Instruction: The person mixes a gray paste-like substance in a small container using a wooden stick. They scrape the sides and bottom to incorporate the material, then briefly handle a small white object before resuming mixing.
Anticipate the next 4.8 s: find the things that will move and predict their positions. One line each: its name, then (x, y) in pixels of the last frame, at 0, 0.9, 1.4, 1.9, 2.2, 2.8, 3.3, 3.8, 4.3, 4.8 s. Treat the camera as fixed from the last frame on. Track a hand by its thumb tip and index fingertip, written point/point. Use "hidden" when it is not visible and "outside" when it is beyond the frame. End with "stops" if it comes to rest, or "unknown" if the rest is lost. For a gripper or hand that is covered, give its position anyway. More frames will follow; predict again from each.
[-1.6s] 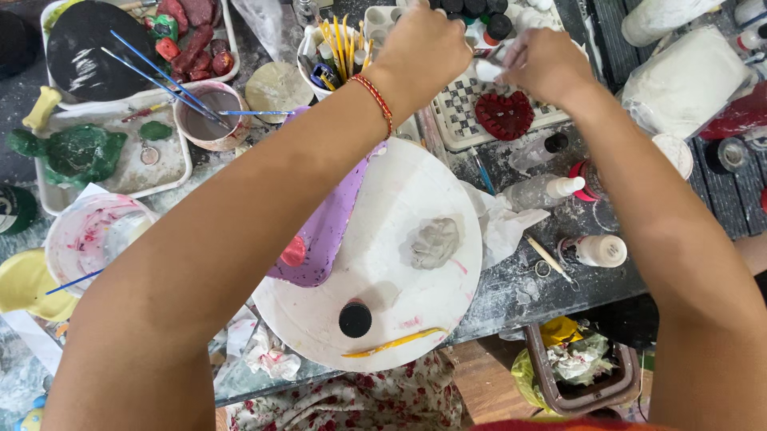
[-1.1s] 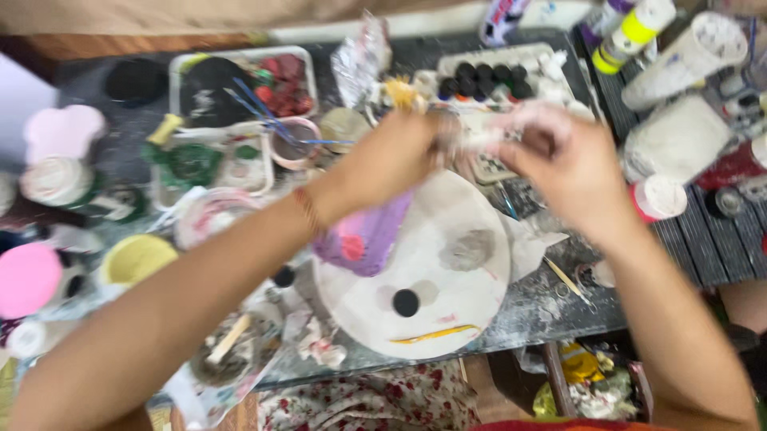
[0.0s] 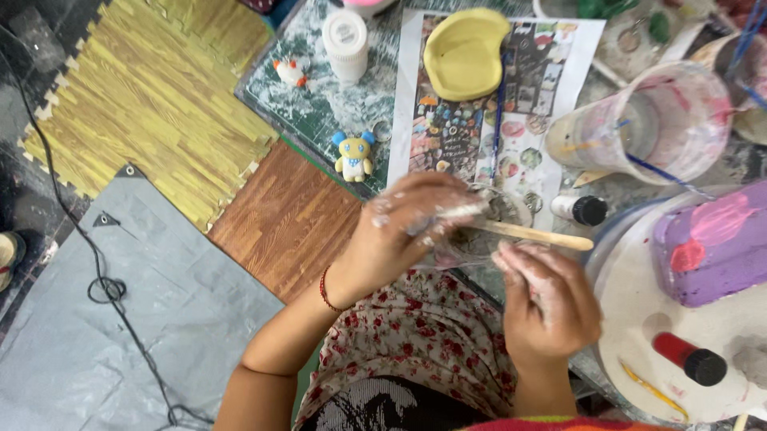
wooden stick: (530, 235) (530, 235) (517, 232) (459, 209) stops
flat white oval clay piece: (463, 212) hidden hidden hidden hidden (373, 204) stops
left hand: (464, 227)/(476, 198) (450, 219)/(441, 176) (481, 254)/(507, 200) (413, 230)/(403, 207) (409, 233)/(398, 212) (392, 226)/(388, 200) (383, 223)/(384, 202) (383, 217)/(384, 201) stops
right hand: (498, 253)/(512, 246) (478, 248)/(490, 251) (453, 253)/(459, 249) (445, 232)/(440, 230) (431, 234)/(429, 224) (429, 241)/(441, 225) (421, 245)/(433, 234) (436, 243)/(437, 231) (430, 232)/(441, 224) (430, 240)/(445, 228)

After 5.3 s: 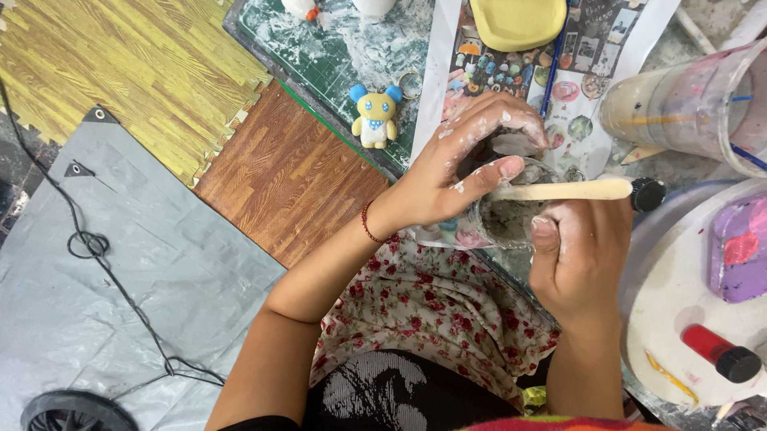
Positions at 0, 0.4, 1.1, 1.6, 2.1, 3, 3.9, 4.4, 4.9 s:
wooden stick: (561, 190) (559, 192) (557, 224) (555, 225) (556, 227) (562, 218) (558, 229) (560, 230) (558, 235)
left hand: (522, 168)/(528, 145) (524, 175)/(531, 149) (522, 205)/(539, 180) (521, 205)/(531, 186) (528, 200)/(540, 179) (530, 197)/(543, 174) (532, 201)/(542, 180) (531, 200)/(539, 180) (533, 210)/(537, 187)
right hand: (532, 215)/(547, 216) (538, 214)/(551, 207) (560, 202)/(574, 206) (555, 208)/(565, 211) (547, 195)/(563, 195) (540, 217)/(564, 213) (540, 204)/(549, 210) (532, 205)/(546, 216) (531, 212)/(551, 220)

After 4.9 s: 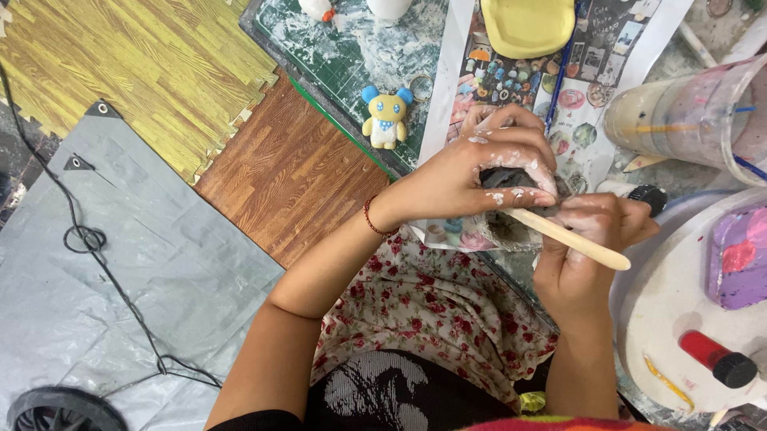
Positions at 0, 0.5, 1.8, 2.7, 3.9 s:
left hand: (542, 211)/(547, 189) (540, 210)/(549, 190) (542, 210)/(550, 190) (536, 217)/(548, 201) (536, 197)/(553, 185)
right hand: (539, 213)/(558, 222) (544, 226)/(559, 226) (537, 225)/(563, 227) (560, 218)/(569, 216) (533, 221)/(545, 214)

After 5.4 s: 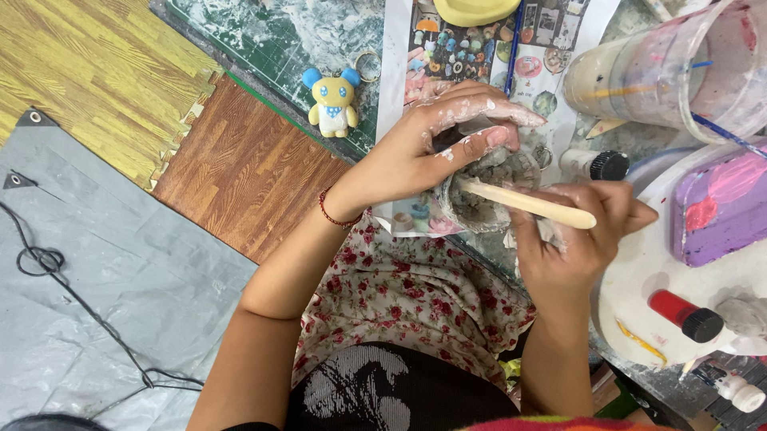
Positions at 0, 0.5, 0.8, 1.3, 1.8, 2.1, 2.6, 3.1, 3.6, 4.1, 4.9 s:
flat white oval clay piece: (485, 127) (485, 127) (485, 127) (485, 127) (485, 127) (485, 127) (486, 128) (527, 141) (528, 193) (546, 174) (515, 128)
small white clay piece: hidden hidden hidden hidden hidden hidden hidden hidden hidden (500, 173) (481, 203)
left hand: (499, 147)/(522, 118) (503, 143)/(526, 121) (501, 142)/(526, 118) (502, 141)/(526, 117) (497, 135)/(521, 102) (448, 109)/(476, 76) (425, 144)/(462, 116) (483, 157)/(490, 125) (484, 201)/(505, 170) (481, 190)/(498, 159) (466, 224)/(470, 194)
right hand: (501, 198)/(523, 202) (497, 204)/(529, 208) (495, 201)/(533, 211) (505, 201)/(537, 204) (515, 200)/(535, 185) (550, 182)/(560, 170) (562, 178)/(571, 167) (567, 176)/(585, 150) (543, 196)/(559, 188) (562, 181)/(573, 179) (562, 198)/(572, 182)

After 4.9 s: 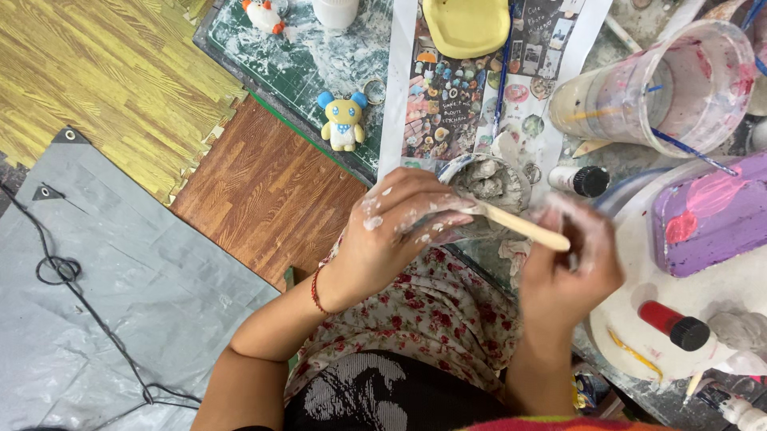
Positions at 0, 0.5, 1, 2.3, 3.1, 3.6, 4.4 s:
wooden stick: (515, 223) (506, 218) (517, 202) (514, 211) stops
small white clay piece: (472, 210) (482, 227) (484, 215) (474, 222) stops
left hand: (459, 229)/(461, 201) (455, 244)/(468, 220) (456, 234)/(475, 209) (454, 245)/(468, 215) (447, 242)/(460, 212) stops
right hand: (548, 209)/(556, 195) (487, 236)/(507, 218) (489, 222)/(501, 207) (492, 204)/(502, 208) (494, 203)/(504, 202) (492, 203)/(503, 203) (504, 206)/(513, 215)

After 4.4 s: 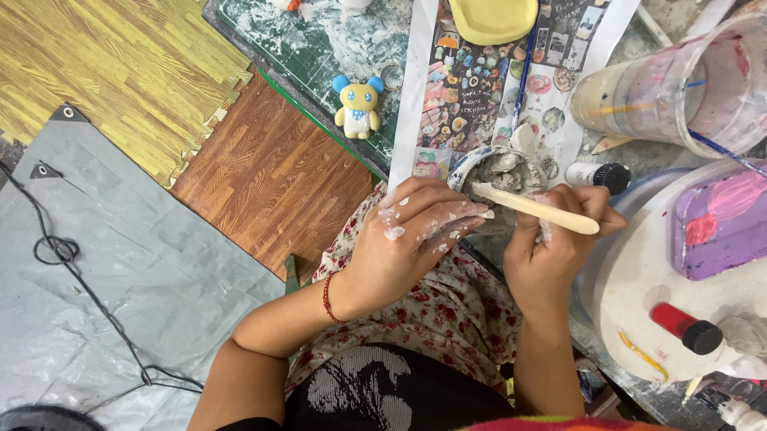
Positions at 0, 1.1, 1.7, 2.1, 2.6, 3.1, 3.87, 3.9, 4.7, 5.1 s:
small white clay piece: (487, 214) (491, 215) (491, 216) (492, 215) (492, 217) (493, 218) (508, 220) (509, 220) (498, 213) (495, 213)
left hand: (467, 237)/(477, 207) (472, 236)/(481, 207) (468, 238)/(482, 208) (473, 237)/(484, 205) (474, 238)/(481, 206) (473, 237)/(484, 205) (479, 240)/(494, 214) (480, 240)/(494, 215) (482, 236)/(495, 209) (478, 235)/(492, 209)
right hand: (520, 202)/(529, 211) (518, 218)/(537, 213) (517, 204)/(529, 200) (518, 206)/(540, 204) (520, 194)/(532, 197) (533, 207)/(534, 196) (508, 226)/(529, 207) (508, 226)/(529, 207) (527, 211)/(542, 201) (509, 202)/(526, 196)

